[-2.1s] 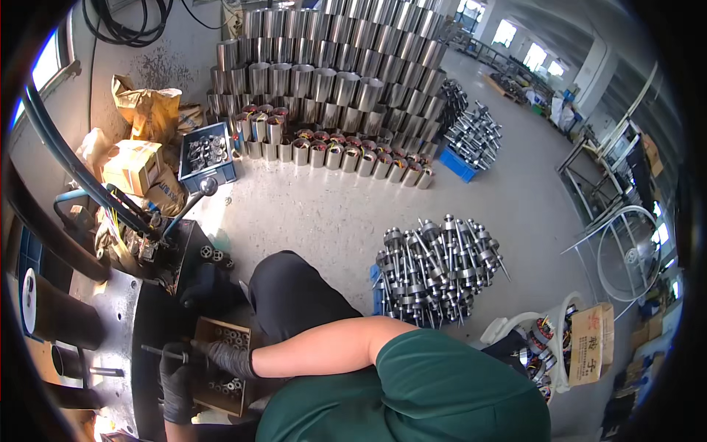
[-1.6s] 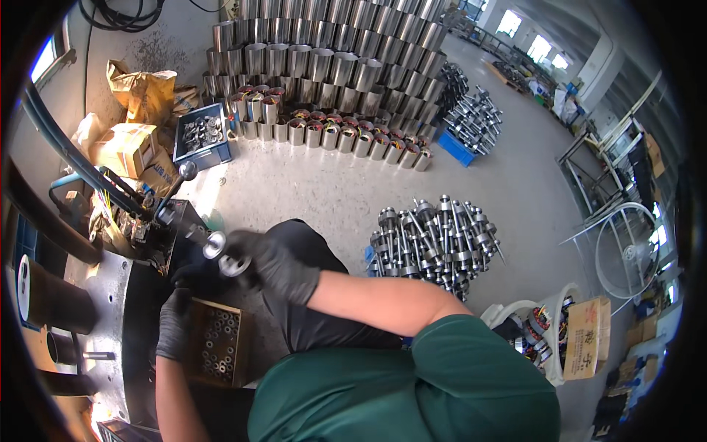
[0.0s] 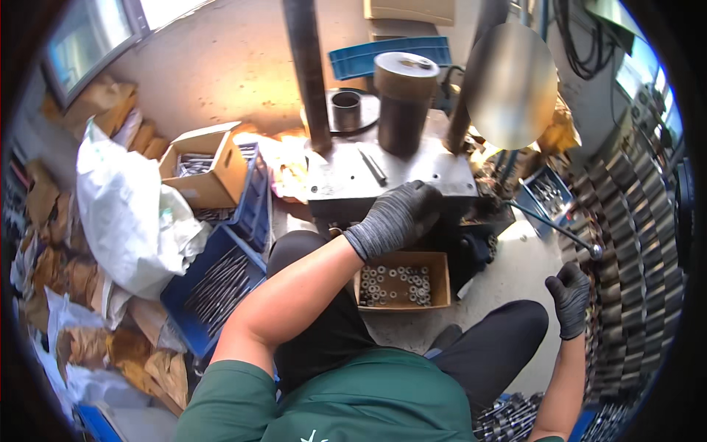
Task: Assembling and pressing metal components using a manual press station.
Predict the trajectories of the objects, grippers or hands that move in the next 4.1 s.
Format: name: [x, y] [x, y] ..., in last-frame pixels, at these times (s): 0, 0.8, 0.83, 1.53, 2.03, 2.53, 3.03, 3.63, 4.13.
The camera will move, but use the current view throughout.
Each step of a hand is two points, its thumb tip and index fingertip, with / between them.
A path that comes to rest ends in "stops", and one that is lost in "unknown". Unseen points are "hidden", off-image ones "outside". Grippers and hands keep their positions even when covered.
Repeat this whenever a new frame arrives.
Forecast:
left hand: [429, 214]/[431, 195] [193, 390]/[186, 382] [194, 399]/[187, 389] [234, 400]/[229, 395] [228, 390]/[226, 389] [235, 393]/[235, 392] [234, 394]/[235, 392] [227, 390]/[223, 389] [199, 404]/[193, 405]
right hand: [550, 274]/[559, 284] [476, 231]/[469, 220] [478, 229]/[471, 217] [493, 241]/[491, 237] [496, 239]/[495, 246] [494, 243]/[495, 250] [496, 250]/[495, 251] [499, 253]/[498, 253] [493, 256]/[491, 255]

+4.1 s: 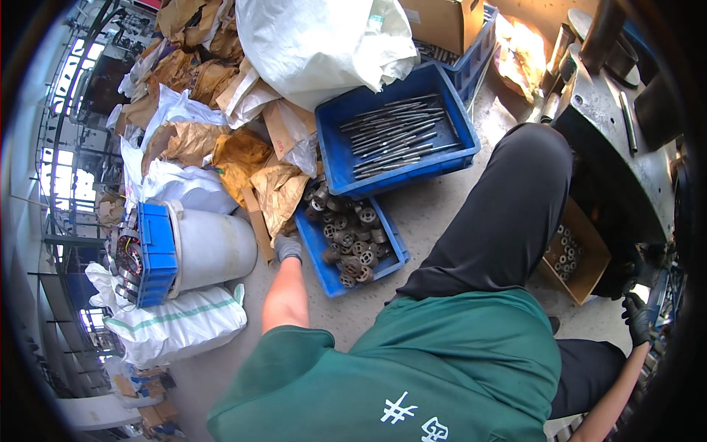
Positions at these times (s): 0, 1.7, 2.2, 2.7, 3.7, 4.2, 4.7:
dark blue cloth: [614, 280] [614, 280] [614, 280] [637, 278] [665, 294] [658, 299] [646, 248]
round metal rotor core with holes: hidden hidden hidden hidden [422, 101] [635, 242] hidden
left hand: [292, 234]/[285, 232] [333, 211]/[328, 198] [318, 201]/[317, 192] [326, 207]/[320, 204] [452, 118]/[456, 105] [632, 254]/[639, 241] [638, 262]/[650, 242]
right hand: [627, 300]/[626, 296] [633, 274]/[634, 274] [623, 251]/[625, 255] [661, 259]/[659, 254] unknown

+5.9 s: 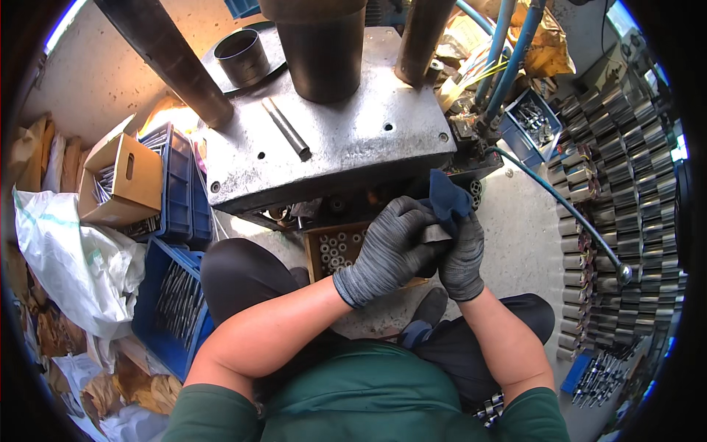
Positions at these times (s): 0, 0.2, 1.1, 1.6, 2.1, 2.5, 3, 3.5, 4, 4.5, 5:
dark blue cloth: [446, 201] [451, 198] [438, 191] [409, 214] [412, 204] [432, 206] [435, 213] [406, 210] [416, 213] [411, 212] [395, 216]
round metal rotor core with holes: [434, 233] [434, 230] [422, 221] [437, 253] [450, 285] [438, 265] [422, 240] hidden hidden hidden hidden
left hand: [436, 247]/[435, 218] [435, 242]/[435, 212] [431, 236]/[427, 216] [422, 246]/[428, 222] [453, 284]/[453, 256] [424, 253]/[419, 221] [425, 259]/[418, 223] [419, 235]/[414, 206] [418, 250]/[413, 211] [403, 230]/[412, 213] [394, 241]/[400, 239]
right hand: [463, 210]/[443, 195] [454, 211]/[445, 193] [441, 215]/[441, 189] [411, 247]/[418, 197] [435, 208]/[431, 185] [452, 233]/[438, 190] [440, 226]/[441, 196] [434, 222]/[430, 196] [444, 229]/[417, 214] [437, 246]/[437, 194] [424, 230]/[421, 206]

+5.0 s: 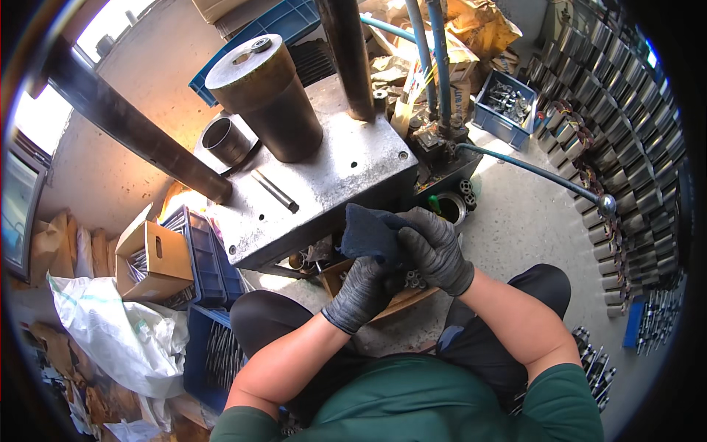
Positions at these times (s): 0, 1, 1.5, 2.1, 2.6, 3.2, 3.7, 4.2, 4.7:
dark blue cloth: [373, 235] [390, 208] [433, 197] [389, 222] [410, 202] [380, 238] [390, 224] [433, 217] [440, 237]
round metal rotor core with holes: hidden [392, 237] [389, 235] [379, 233] [370, 231] [391, 244] [411, 256] [386, 227] [232, 39]
left hand: [384, 257]/[390, 255] [391, 249]/[379, 227] [394, 251]/[381, 232] [406, 250]/[393, 223] [356, 232]/[378, 228] [402, 258]/[407, 235] [397, 262]/[395, 236] [362, 233]/[349, 213] [227, 72]/[221, 70]
right hand: [397, 239]/[390, 221] [408, 233]/[403, 212] [467, 181]/[443, 170] [406, 234]/[398, 223] [423, 212]/[421, 189] [410, 219]/[403, 205] [419, 230]/[414, 205] [425, 205]/[434, 187] [417, 199]/[415, 195]

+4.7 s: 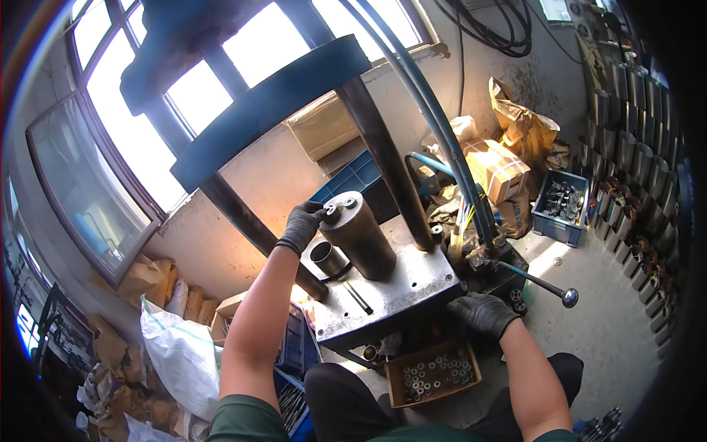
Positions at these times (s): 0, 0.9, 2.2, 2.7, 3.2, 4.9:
round metal rotor core with holes: [330, 214] [336, 207] [294, 242] [294, 242] [294, 242] [329, 202]
left hand: [329, 211]/[324, 207] [343, 207]/[333, 204] [301, 416]/[296, 414] [319, 391]/[320, 391] [312, 389]/[314, 387] [337, 204]/[340, 193]
right hand: [453, 309]/[457, 306] [448, 331]/[455, 315] [494, 322]/[492, 320] [535, 284]/[522, 283] [533, 281]/[537, 245] [431, 297]/[429, 298]

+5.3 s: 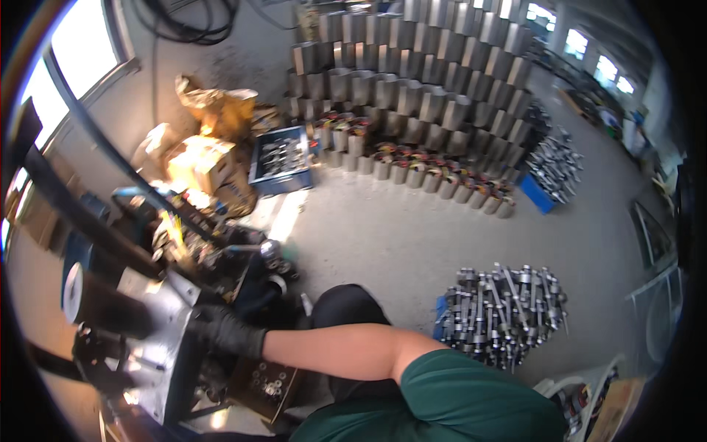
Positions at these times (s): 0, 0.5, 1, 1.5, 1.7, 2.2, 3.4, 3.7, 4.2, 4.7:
round metal rotor core with holes: [86, 340] [145, 390] [159, 388] [162, 388] [161, 387] [117, 394] [78, 294] [78, 280] [73, 289] [73, 289]
small metal spacer ring: hidden [136, 376] [160, 374] [160, 374] [162, 373] hidden [79, 279] [80, 266] [74, 273] [74, 273]
steel shaft: [181, 296] [212, 299] [217, 314] [220, 314] [223, 312] [221, 321] [210, 335] [209, 335] [215, 326] [234, 332]
left hand: [94, 348]/[79, 331] [146, 384]/[132, 380] [145, 391]/[135, 386] [151, 377]/[154, 381] [160, 380]/[149, 377] [126, 386]/[113, 389] [82, 290]/[75, 286] [86, 276]/[79, 272] [169, 346]/[159, 338] [260, 349]/[254, 337]
right hand: [188, 320]/[190, 324] [217, 326]/[220, 324] [224, 337]/[226, 335] [226, 336]/[229, 335] [231, 335]/[233, 334] [230, 345]/[231, 344] [221, 356]/[222, 355] [219, 355]/[221, 354] [219, 350]/[219, 343] [250, 356]/[235, 319]

